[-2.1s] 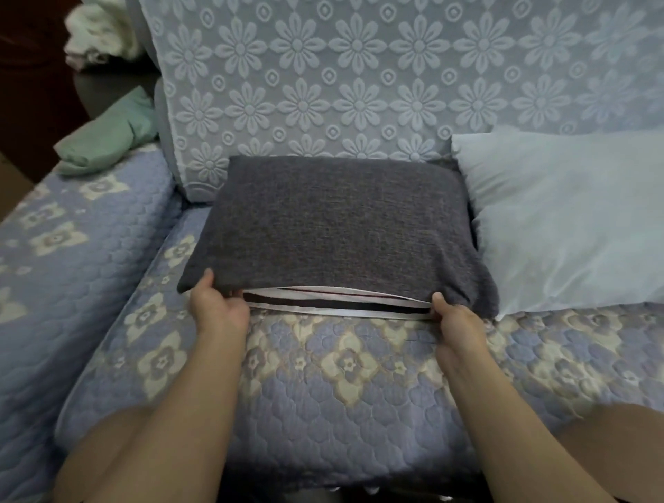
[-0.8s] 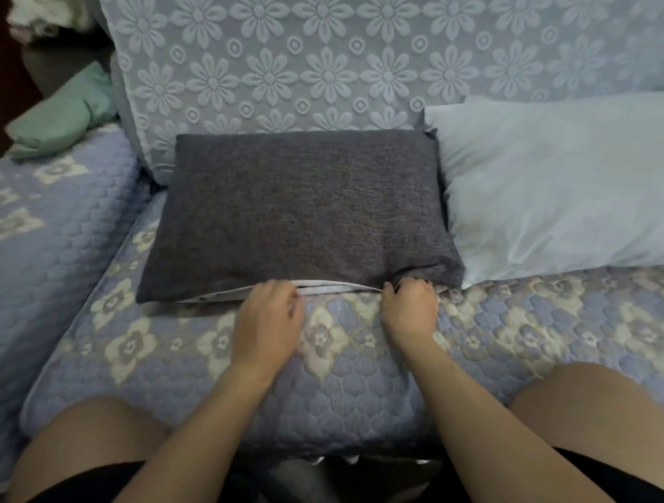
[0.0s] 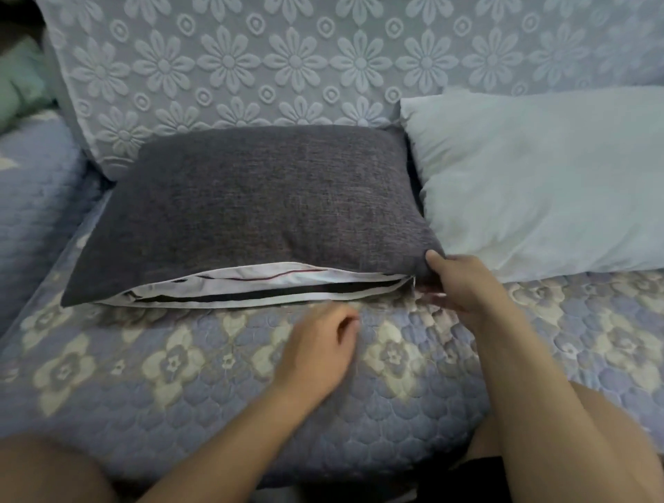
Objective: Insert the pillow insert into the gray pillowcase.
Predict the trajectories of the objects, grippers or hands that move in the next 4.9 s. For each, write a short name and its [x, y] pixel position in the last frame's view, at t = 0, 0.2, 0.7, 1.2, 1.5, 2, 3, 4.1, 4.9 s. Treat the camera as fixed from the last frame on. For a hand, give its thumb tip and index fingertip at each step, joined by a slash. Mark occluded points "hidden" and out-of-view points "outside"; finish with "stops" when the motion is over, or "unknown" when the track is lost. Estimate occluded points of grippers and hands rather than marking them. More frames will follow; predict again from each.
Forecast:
gray pillow with zippered cover: [265, 207] [265, 208] [272, 212] [271, 212] [272, 213] [274, 211] [273, 214] stops
left hand: [357, 321]/[359, 319] [419, 286]/[416, 285] [423, 273]/[422, 293] [407, 285]/[402, 302] [381, 289]/[380, 305] [379, 293]/[371, 308] [346, 289]/[345, 301] [332, 293]/[334, 305] [273, 295]/[280, 310]
right hand: [425, 250]/[419, 271] [433, 249]/[419, 262] [435, 262]/[428, 270] [437, 250]/[429, 278] [442, 250]/[424, 269] [439, 255]/[426, 268] [408, 273]/[393, 285] [360, 275]/[351, 300] [278, 279]/[271, 300]

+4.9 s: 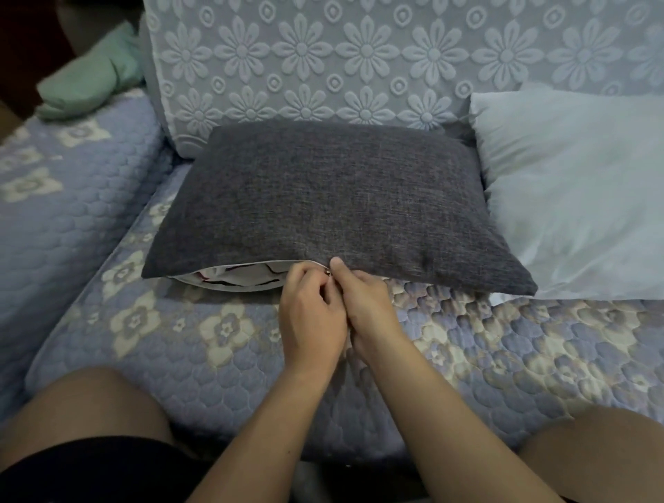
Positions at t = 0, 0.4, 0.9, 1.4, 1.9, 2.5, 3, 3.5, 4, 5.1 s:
gray pillow with zippered cover: [334, 202] [331, 203] [333, 202] [330, 205] [324, 206] [321, 205] [320, 205] [302, 204] stops
left hand: [324, 278]/[330, 293] [314, 278]/[318, 281] [235, 283]/[238, 292] [246, 282]/[234, 297] [229, 287]/[229, 304] [184, 290]/[192, 307] [131, 295]/[133, 305] [213, 185]/[206, 174] [281, 173]/[278, 158] [247, 204]/[237, 181]
right hand: [330, 263]/[321, 282] [333, 263]/[327, 282] [357, 254]/[348, 269] [295, 273]/[285, 289] [246, 267]/[240, 288] [257, 258]/[253, 269] [263, 261]/[257, 272] [368, 156]/[365, 173] [403, 176]/[427, 160] [331, 213]/[360, 191]

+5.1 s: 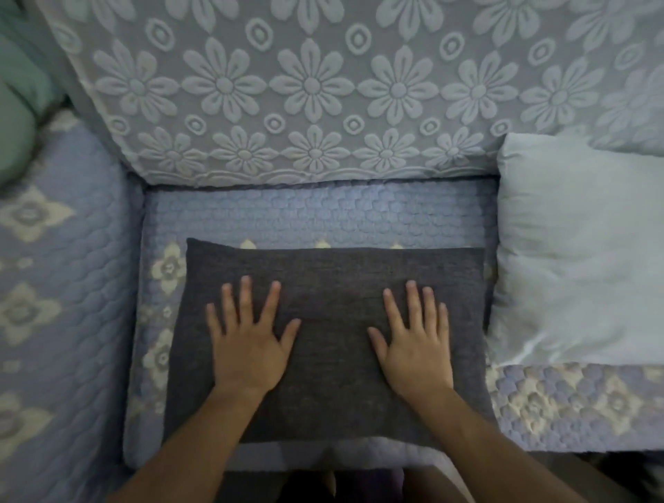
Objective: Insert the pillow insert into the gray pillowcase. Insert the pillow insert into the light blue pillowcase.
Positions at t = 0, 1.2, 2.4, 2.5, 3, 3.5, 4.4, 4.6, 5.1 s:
gray pillow with zippered cover: [332, 342] outside outside stops
white pillow insert: [591, 254] [591, 254] [572, 254] [570, 257] [382, 273] [374, 315] stops
light blue-green pillowcase: [21, 104] [21, 104] [21, 104] [21, 104] [21, 104] [21, 104] [21, 104] [38, 221] [297, 256]
left hand: [291, 319]/[268, 282] outside [573, 260]/[512, 276] [559, 267]/[517, 270] [235, 272]/[213, 268] [35, 399]/[36, 423] outside outside unknown
right hand: [376, 327]/[397, 290] outside outside outside outside [238, 269]/[251, 235] [174, 193]/[188, 185] [171, 231]/[167, 215] unknown

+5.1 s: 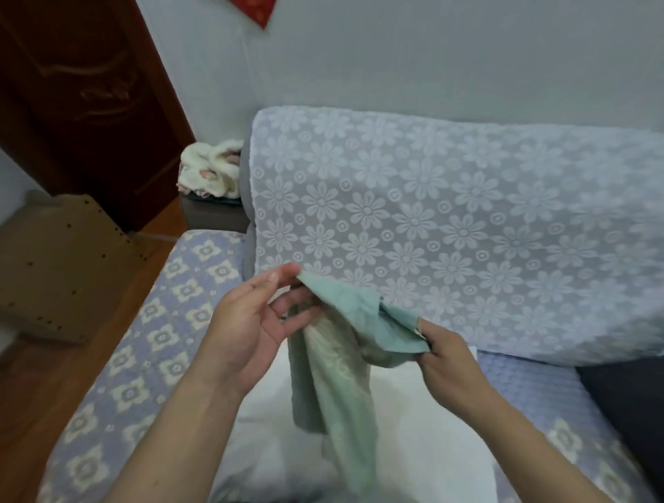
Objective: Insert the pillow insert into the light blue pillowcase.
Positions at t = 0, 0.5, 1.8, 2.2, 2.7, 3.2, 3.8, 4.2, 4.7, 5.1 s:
light blue-green pillowcase: [344, 358] [488, 388] [394, 432] [439, 384] [384, 330] [136, 302] [246, 249] [416, 402] [400, 423] [398, 427]
left hand: [280, 275]/[303, 271] [460, 354]/[469, 342] [358, 305]/[361, 319] [503, 338]/[487, 335] [123, 217]/[149, 230] outside outside [573, 339]/[529, 292] unknown
right hand: [411, 345]/[383, 334] [507, 412]/[494, 349] [513, 418]/[501, 378] [538, 287]/[545, 300] [459, 253]/[468, 251] [396, 140]/[375, 148] [446, 242]/[404, 243] [568, 466]/[542, 452] [506, 480]/[511, 467] [477, 464]/[471, 454]

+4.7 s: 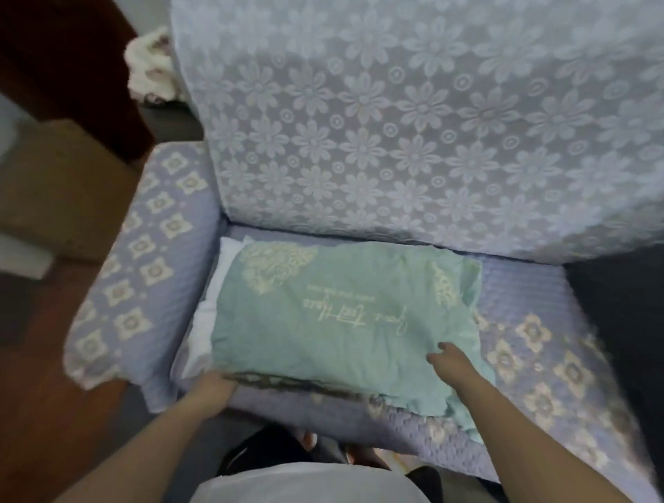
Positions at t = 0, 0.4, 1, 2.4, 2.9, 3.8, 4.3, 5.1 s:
light blue-green pillowcase: [348, 316] [338, 318] [315, 347] [275, 212] [304, 331] [311, 344] [295, 338] [314, 328]
right hand: [430, 359]/[443, 350] [397, 344]/[396, 337] [328, 332]/[342, 274] [475, 183]/[468, 148] [433, 365]/[432, 365] [416, 301]/[404, 290] [346, 301]/[355, 290] [393, 224]/[352, 213]

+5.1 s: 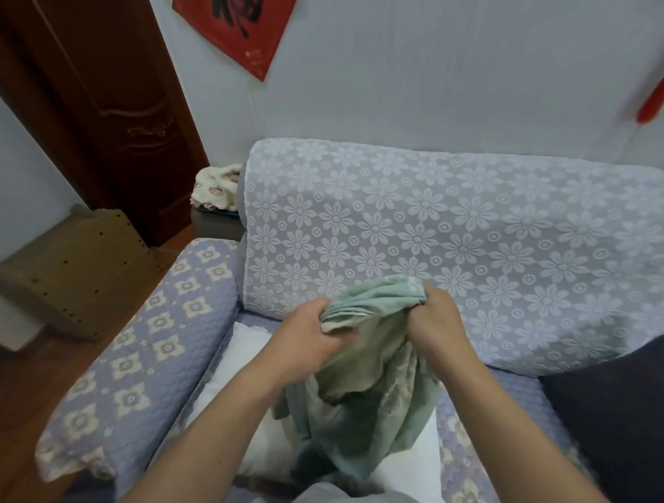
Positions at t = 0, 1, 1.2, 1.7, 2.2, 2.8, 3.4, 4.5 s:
white pillow insert: [270, 441] [270, 441] [270, 441] [270, 441] [270, 441] [270, 441] [270, 441] [263, 381]
light blue-green pillowcase: [363, 373] [354, 363] [356, 362] [347, 371] [357, 384] [329, 378] [204, 329] [116, 332]
left hand: [360, 333]/[351, 321] [300, 300]/[321, 287] [358, 322]/[345, 312] [334, 306]/[344, 293] [330, 329]/[327, 328] [323, 331]/[324, 323] [172, 285]/[196, 286] [157, 351]/[155, 357]
right hand: [418, 307]/[392, 298] [353, 325]/[353, 309] [417, 301]/[403, 297] [387, 315]/[375, 302] [361, 331]/[356, 323] [369, 330]/[351, 325] [220, 281]/[215, 270] [226, 343]/[237, 347]

